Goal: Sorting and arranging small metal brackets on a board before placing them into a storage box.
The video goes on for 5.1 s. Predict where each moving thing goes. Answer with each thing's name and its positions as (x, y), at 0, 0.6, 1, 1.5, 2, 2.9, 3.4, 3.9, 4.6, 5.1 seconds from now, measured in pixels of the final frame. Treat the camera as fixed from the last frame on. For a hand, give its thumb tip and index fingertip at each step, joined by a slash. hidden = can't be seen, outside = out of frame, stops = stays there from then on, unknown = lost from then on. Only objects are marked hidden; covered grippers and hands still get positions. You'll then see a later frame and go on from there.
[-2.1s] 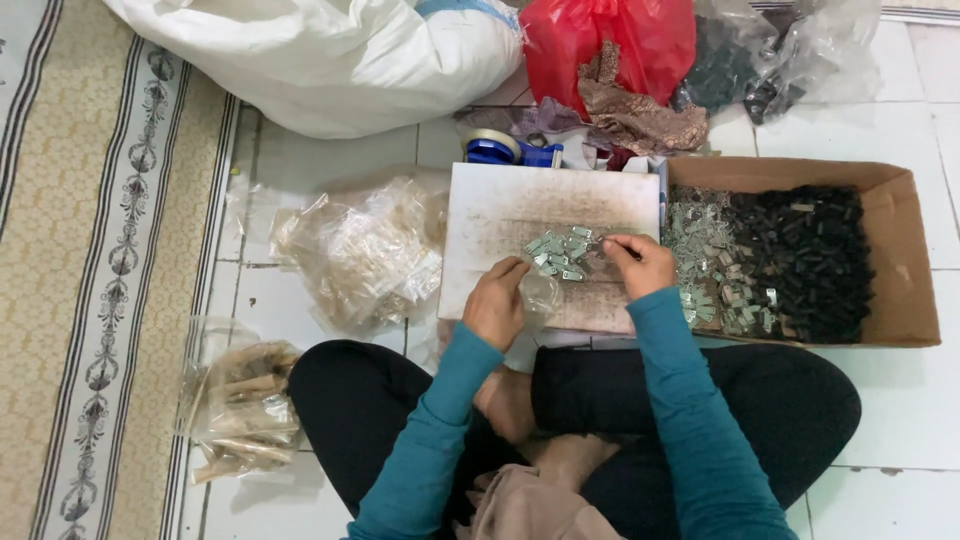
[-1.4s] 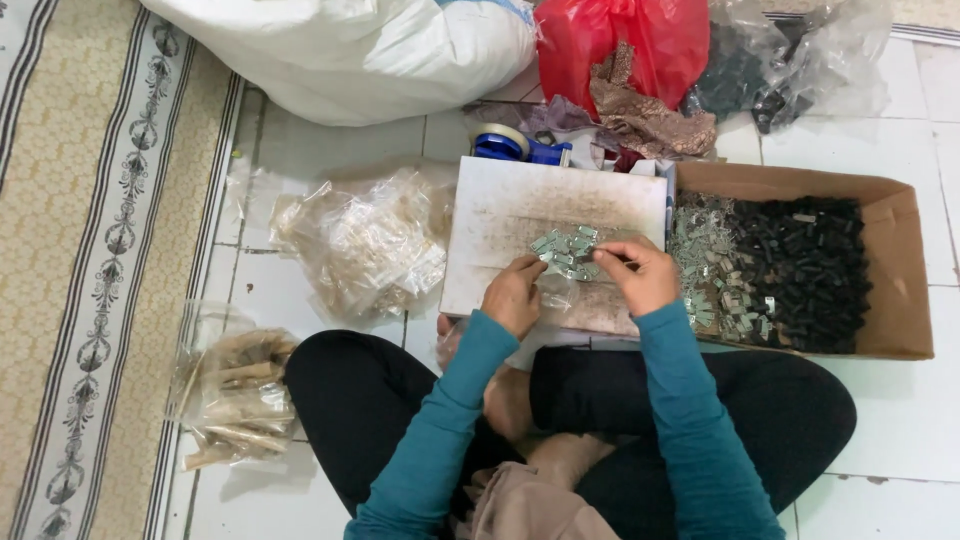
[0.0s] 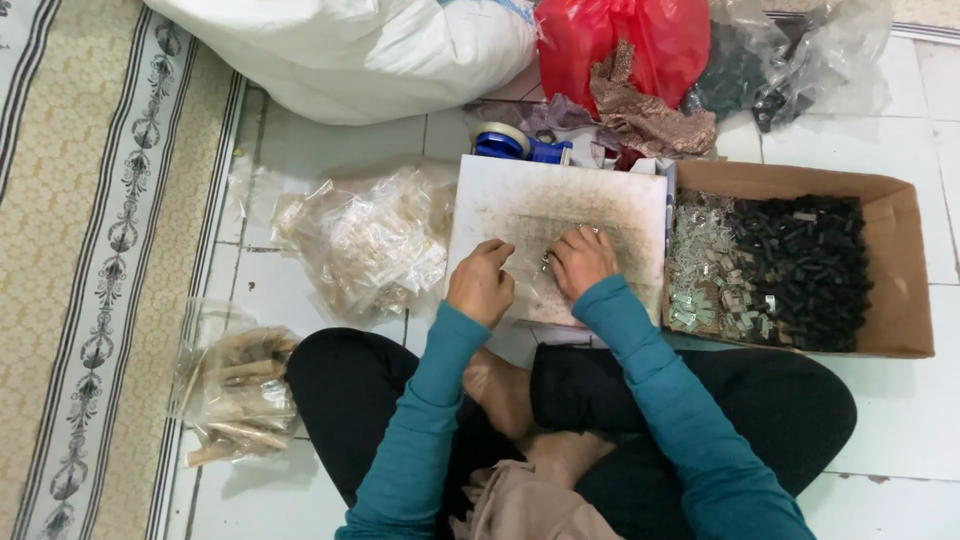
small clear plastic bag: (525, 288) (529, 298) (539, 300) (488, 259) (511, 262) (495, 244) (521, 249) (544, 255) (503, 245) (531, 249)
bunch of small silver metal brackets: (552, 261) (587, 263) stops
left hand: (504, 272)/(512, 245) (508, 285)/(512, 261) (514, 283)/(516, 259) (462, 248)/(475, 204) (483, 256)/(495, 215) (468, 234)/(480, 185) (495, 237)/(507, 200) (527, 246)/(536, 212) (473, 236)/(486, 185) (509, 242)/(522, 193)
right hand: (549, 257)/(553, 252) (549, 278)/(552, 273) (543, 272)/(545, 261) (560, 282)/(564, 282) (553, 263)/(556, 258) (610, 196)/(618, 184) (580, 247)/(585, 234) (610, 234)/(618, 231) (593, 271)/(598, 240) (614, 254)/(614, 244)

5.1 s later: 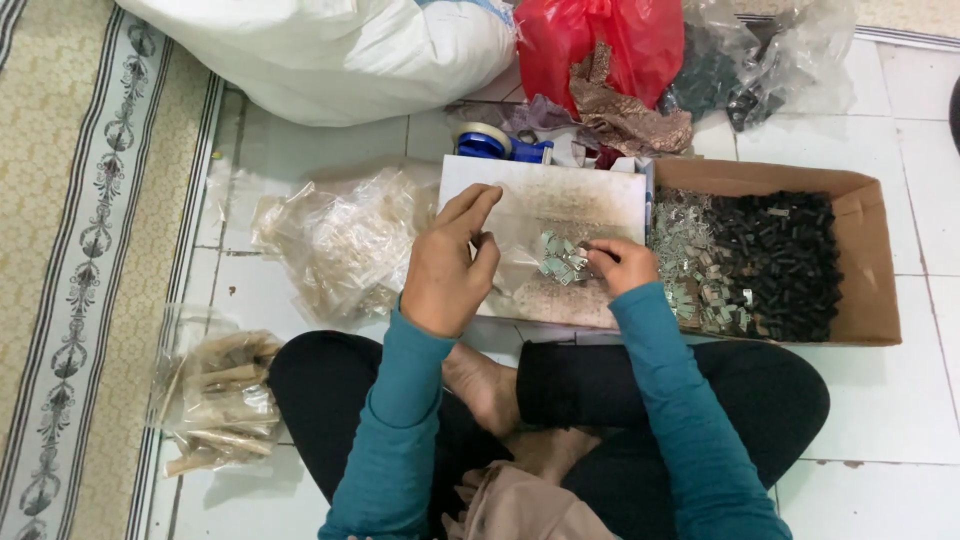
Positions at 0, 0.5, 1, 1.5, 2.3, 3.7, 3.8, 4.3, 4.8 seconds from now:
small clear plastic bag: (507, 243) (539, 226) (507, 231) (530, 245) (471, 237) (539, 239) (512, 232) (500, 226) (543, 223)
left hand: (485, 237)/(497, 188) (513, 217)/(526, 174) (479, 223)/(489, 177) (508, 233)/(516, 195) (444, 232)/(453, 174) (514, 233)/(522, 192) (488, 232)/(497, 185) (472, 224)/(483, 171) (511, 222)/(521, 174)
right hand: (592, 249)/(592, 240) (562, 199)/(568, 177) (548, 248)/(550, 226) (573, 237)/(583, 227) (564, 252)/(573, 240) (565, 219)/(567, 190) (576, 212)/(575, 191) (561, 244)/(558, 234) (581, 207)/(587, 192)

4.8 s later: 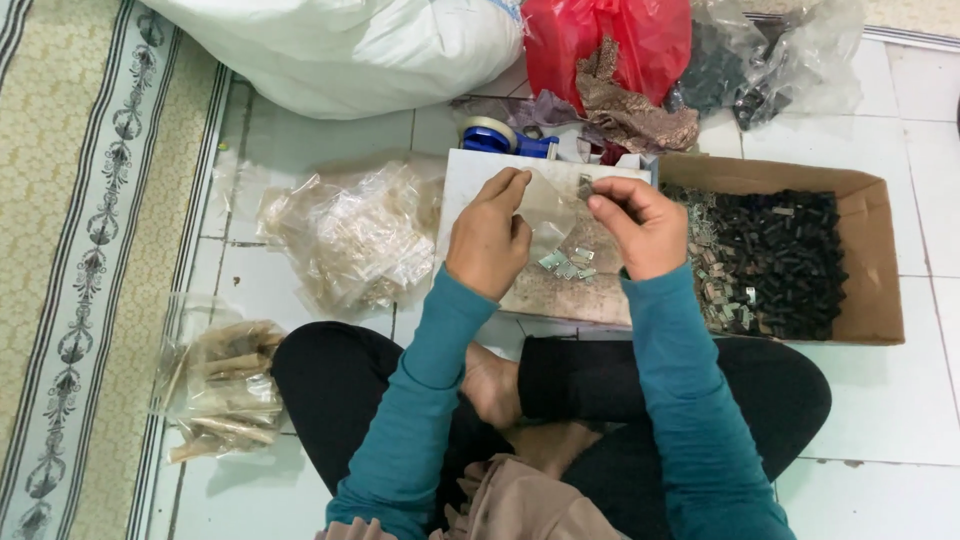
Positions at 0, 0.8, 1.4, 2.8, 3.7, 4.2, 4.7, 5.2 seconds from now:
small clear plastic bag: (546, 219) (498, 222) (519, 219) (486, 212) (529, 237) (552, 242) (520, 214) (551, 216)
left hand: (514, 218)/(524, 170) (470, 219)/(475, 167) (486, 222)/(492, 174) (466, 211)/(471, 157) (506, 236)/(514, 192) (530, 238)/(536, 195) (490, 210)/(504, 153) (525, 214)/(535, 164)
right hand: (584, 204)/(591, 189) (541, 243)/(549, 245) (553, 198)/(557, 176) (577, 211)/(580, 195) (587, 267)/(592, 260) (584, 224)/(591, 212) (587, 264)/(591, 262) (582, 200)/(583, 185)

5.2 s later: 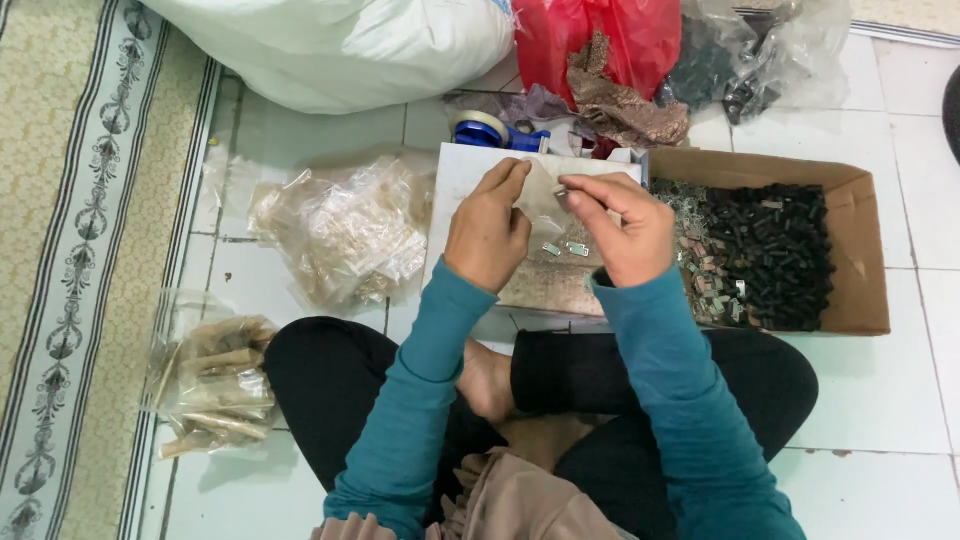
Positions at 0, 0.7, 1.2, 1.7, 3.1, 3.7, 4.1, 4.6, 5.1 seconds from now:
small clear plastic bag: (540, 210) (511, 215) (528, 218) (509, 201) (516, 215) (506, 199) (476, 225) (524, 224) (543, 213)
small silver metal bracket: (578, 249) (579, 245) (551, 193) hidden hidden hidden hidden hidden hidden
left hand: (515, 209)/(525, 158) (483, 212)/(495, 162) (506, 211)/(515, 162) (482, 196)/(492, 142) (492, 214)/(499, 161) (478, 202)/(480, 149) (451, 212)/(433, 161) (387, 308)/(383, 277) (404, 349)/(405, 327)
right hand: (571, 194)/(571, 179) (580, 246)/(581, 242) (562, 194)/(568, 178) (555, 248)/(563, 237) (587, 281)/(598, 270) (520, 201)/(541, 158) (493, 208)/(497, 200) (534, 224)/(543, 217) (560, 194)/(581, 215)

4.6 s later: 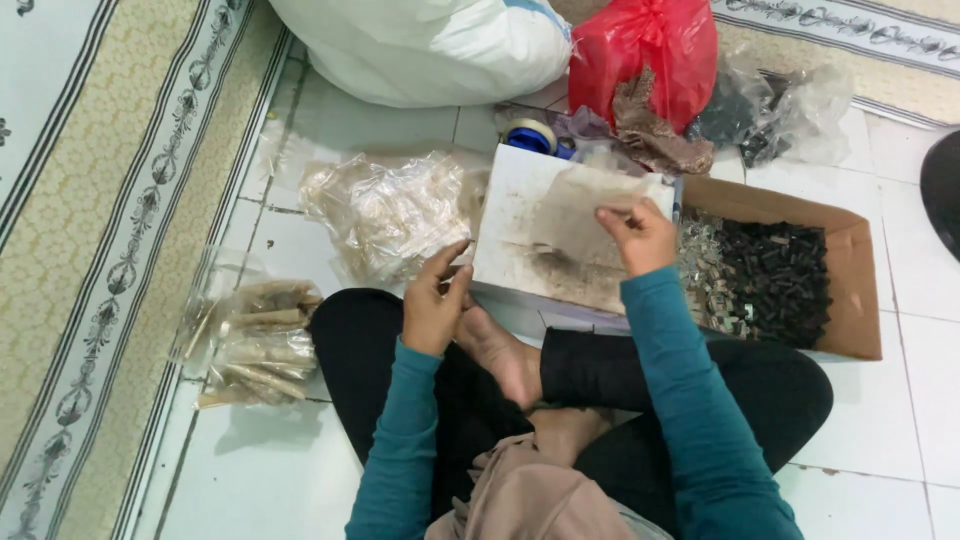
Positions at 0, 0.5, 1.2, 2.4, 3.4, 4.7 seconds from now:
small clear plastic bag: (588, 213) (612, 203) (614, 174) (580, 248) (578, 242) (590, 194)
bunch of small silver metal brackets: (567, 255) (583, 244) (600, 227) (574, 216) (581, 220) hidden
left hand: (466, 268)/(464, 241) (451, 323)/(454, 302) (468, 326)/(472, 305) (561, 281)/(573, 269) (579, 281)/(575, 248) (559, 204)/(572, 195)
right hand: (597, 214)/(607, 208) (631, 186)/(646, 208) (640, 151)/(642, 150) (599, 280)/(592, 279) (587, 263)/(585, 250) (616, 213)/(603, 195)

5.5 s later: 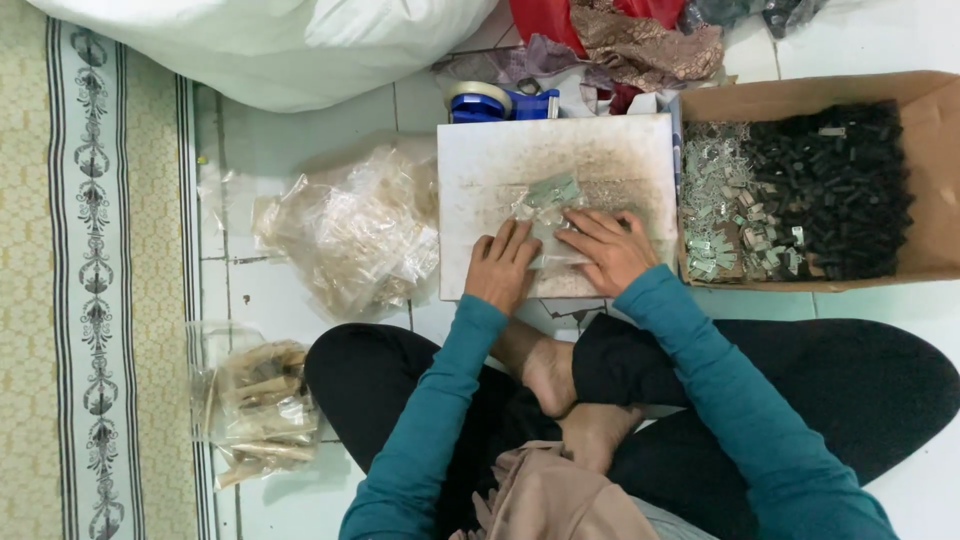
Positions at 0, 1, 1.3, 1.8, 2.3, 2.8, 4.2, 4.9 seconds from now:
small clear plastic bag: (549, 219) (553, 184) (550, 204) (552, 209) (552, 214) (549, 213) (537, 206) (539, 215)
left hand: (530, 262)/(537, 242) (526, 183)/(523, 187) (519, 206)/(515, 204) (534, 215)/(523, 221) (518, 228)/(537, 207) (536, 247)/(539, 225) (520, 233)/(521, 232) (509, 238)/(511, 226)
right hand: (577, 254)/(555, 232) (580, 171)/(575, 166) (580, 198)/(581, 195) (577, 204)/(591, 208) (570, 214)/(586, 196) (570, 223)/(572, 217) (568, 227)/(563, 218) (568, 224)/(577, 218)

